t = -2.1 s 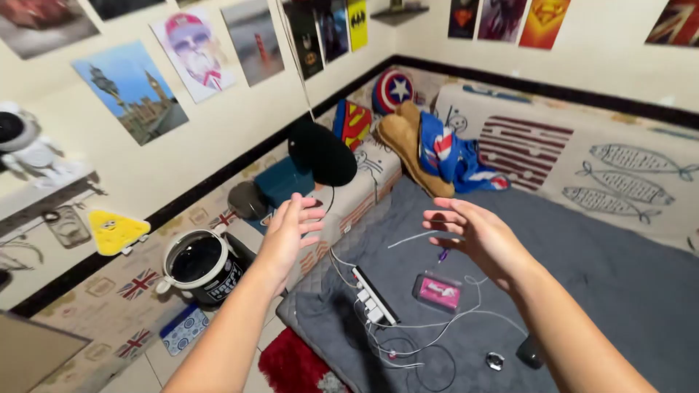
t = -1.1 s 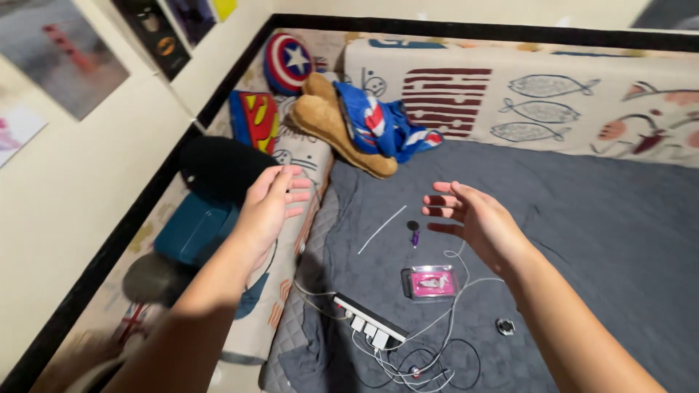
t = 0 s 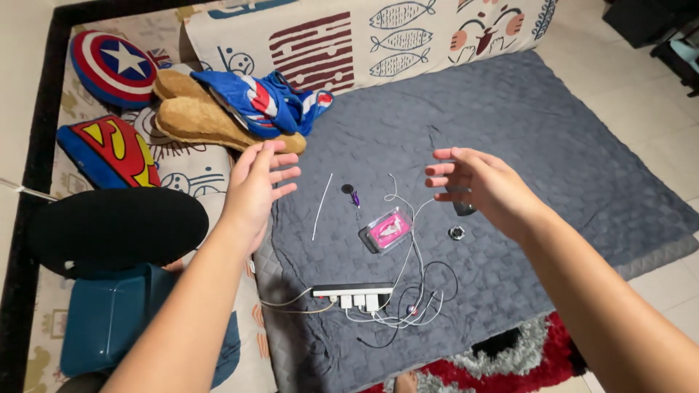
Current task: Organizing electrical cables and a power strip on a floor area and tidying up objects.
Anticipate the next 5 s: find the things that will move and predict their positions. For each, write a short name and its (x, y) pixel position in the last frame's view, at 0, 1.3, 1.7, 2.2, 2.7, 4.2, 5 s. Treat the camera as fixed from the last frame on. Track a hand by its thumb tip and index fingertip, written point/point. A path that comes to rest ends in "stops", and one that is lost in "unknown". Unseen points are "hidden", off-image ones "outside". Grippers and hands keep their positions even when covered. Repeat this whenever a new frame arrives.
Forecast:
left hand: (268, 144)/(285, 147) (294, 248)/(303, 246) (282, 271)/(290, 271) (285, 263)/(292, 264) (293, 265)/(298, 267) (286, 199)/(296, 198) (282, 206)/(289, 207)
right hand: (459, 152)/(437, 155) (443, 221)/(427, 226) (406, 248)/(394, 253) (387, 237)/(379, 242) (388, 241)/(382, 247) (437, 202)/(423, 203) (419, 204)/(408, 204)

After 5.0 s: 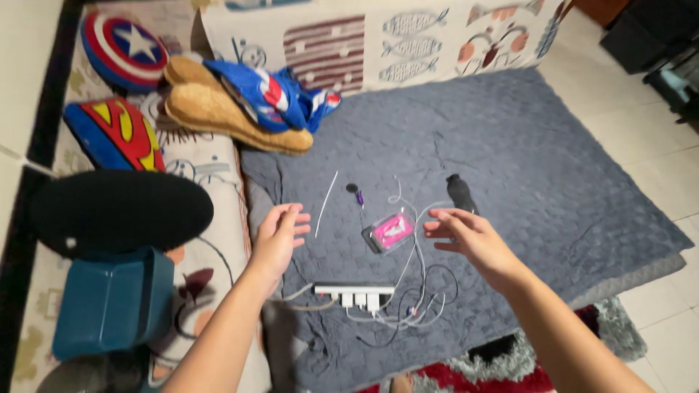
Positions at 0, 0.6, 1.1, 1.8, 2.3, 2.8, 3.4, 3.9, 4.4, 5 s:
white power strip with chargers: (354, 293) (354, 293) (350, 295) (349, 283) (354, 279) (358, 274) stops
bunch of white charging cables: (415, 300) (415, 300) (415, 300) (415, 300) (379, 272) (375, 271) (384, 260) (378, 261) (348, 219) (311, 233)
left hand: (295, 208)/(301, 209) (326, 285)/(313, 271) (335, 305)/(329, 289) (343, 303)/(342, 276) (340, 294)/(341, 272) (351, 286)/(352, 283) (369, 263)/(357, 272) (359, 259)/(339, 270) (326, 242)/(320, 251) (321, 258)/(331, 268)
right hand: (444, 216)/(429, 214) (383, 274)/(384, 268) (374, 301)/(372, 287) (372, 282)/(376, 275) (386, 282)/(389, 278) (394, 287)/(399, 288) (403, 285)/(401, 279) (415, 282)/(423, 289) (405, 269)/(408, 284) (358, 270)/(351, 278)

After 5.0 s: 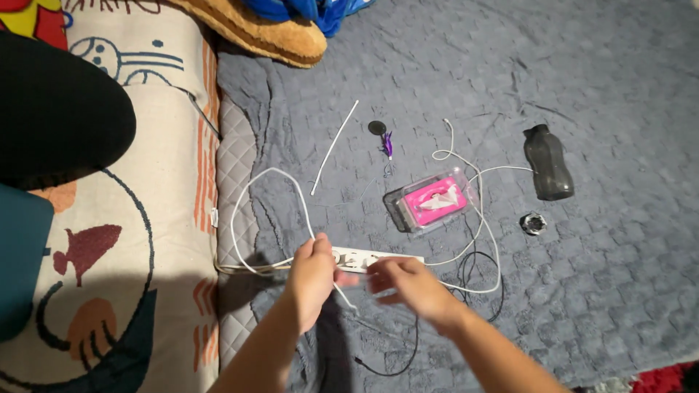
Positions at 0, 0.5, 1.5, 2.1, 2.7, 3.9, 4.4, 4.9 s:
bunch of white charging cables: (289, 186) (306, 201) (329, 205) (382, 283) (334, 220) (373, 170) (380, 160) (456, 246)
left hand: (321, 235)/(337, 255) (333, 248)/(348, 244) (373, 237)/(403, 266) (286, 241)/(298, 243) (362, 242)/(374, 246) (387, 216)/(404, 241) (391, 133)/(428, 188) outside/(543, 48)
right hand: (385, 263)/(369, 274) (399, 274)/(401, 262) (383, 290)/(375, 289) (573, 274)/(568, 267) (419, 278)/(422, 275) (499, 257)/(526, 281) (496, 172)/(442, 193) outside

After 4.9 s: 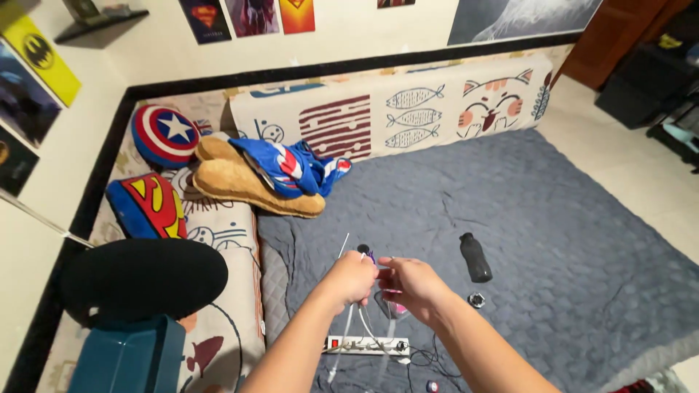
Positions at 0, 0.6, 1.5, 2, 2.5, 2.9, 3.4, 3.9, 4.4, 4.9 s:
bunch of white charging cables: (362, 311) (374, 266) (399, 224) (410, 206) (424, 192) (419, 176) (383, 199) (351, 218) (333, 223) (362, 253)
left hand: (370, 262)/(373, 281) (378, 214)/(376, 222) (377, 235)/(379, 199) (398, 218)/(402, 212) (415, 187)/(416, 194) (435, 183)/(435, 172) (391, 149)/(391, 178) (337, 147)/(351, 178) (286, 167)/(301, 190) (329, 227)/(334, 194)
right hand: (387, 262)/(375, 263) (382, 222)/(365, 218) (409, 196)/(405, 200) (423, 186)/(424, 189) (436, 171)/(436, 173) (429, 157)/(428, 161) (414, 184)/(412, 156) (345, 263)/(350, 263) (362, 250)/(376, 271) (373, 264)/(385, 273)

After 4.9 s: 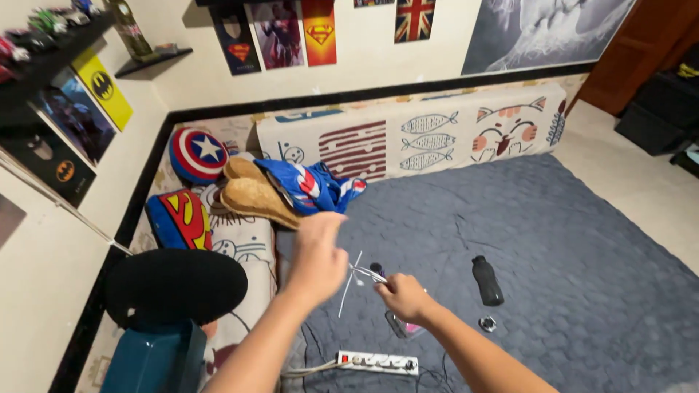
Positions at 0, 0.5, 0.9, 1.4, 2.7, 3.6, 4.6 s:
bunch of white charging cables: (368, 274) (367, 305) (336, 315) (365, 333) (388, 332) (386, 356) (373, 291)
black charging cable: (439, 377) (439, 377) (439, 377) (439, 377) (417, 365) (395, 341) (318, 367)
left hand: (337, 247)/(342, 217) (357, 314)/(354, 311) (298, 303)/(289, 312) (318, 353)/(312, 323) (377, 332)/(370, 341) (378, 349)/(376, 358) (371, 295)/(368, 296)
right hand: (378, 285)/(390, 295) (369, 316)/(379, 319) (389, 351)/(403, 365) (401, 336)/(401, 353) (427, 390)/outside (387, 364)/(383, 369) (377, 288)/(369, 288)

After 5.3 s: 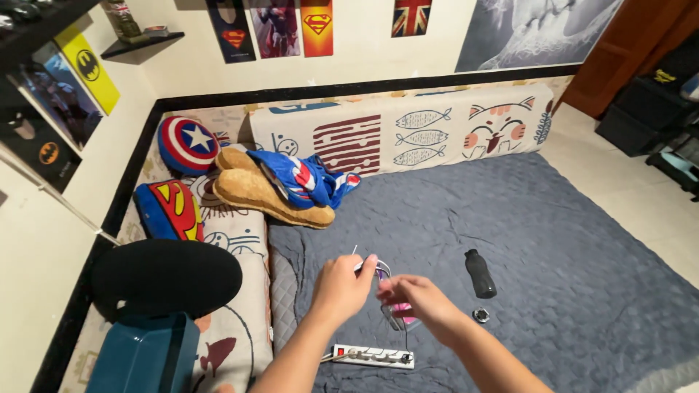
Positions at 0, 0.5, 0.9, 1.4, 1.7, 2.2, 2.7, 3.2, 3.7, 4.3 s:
bunch of white charging cables: (380, 269) (353, 276) (345, 291) (366, 313) (385, 316) (383, 315) (381, 314) (377, 310) (369, 307) (361, 310)
black charging cable: (395, 311) (359, 294) (356, 296) (375, 315) (390, 317) (388, 317) (386, 321) (383, 313) (380, 281) (369, 311)
left hand: (373, 257)/(359, 276) (345, 257)/(327, 277) (316, 275)/(291, 290) (342, 311)/(343, 275) (385, 331)/(385, 311) (375, 312)/(369, 307) (372, 311)/(365, 308) (368, 312)/(361, 310) (361, 308)/(355, 306) (354, 310)/(346, 307)
right hand: (399, 281)/(385, 287) (352, 320)/(362, 289) (385, 316)/(386, 327) (389, 321)/(389, 329) (383, 324)/(380, 329) (394, 338)/(392, 334) (411, 348)/(399, 332) (394, 326)/(402, 333) (401, 287)/(398, 293) (377, 332)/(377, 325)

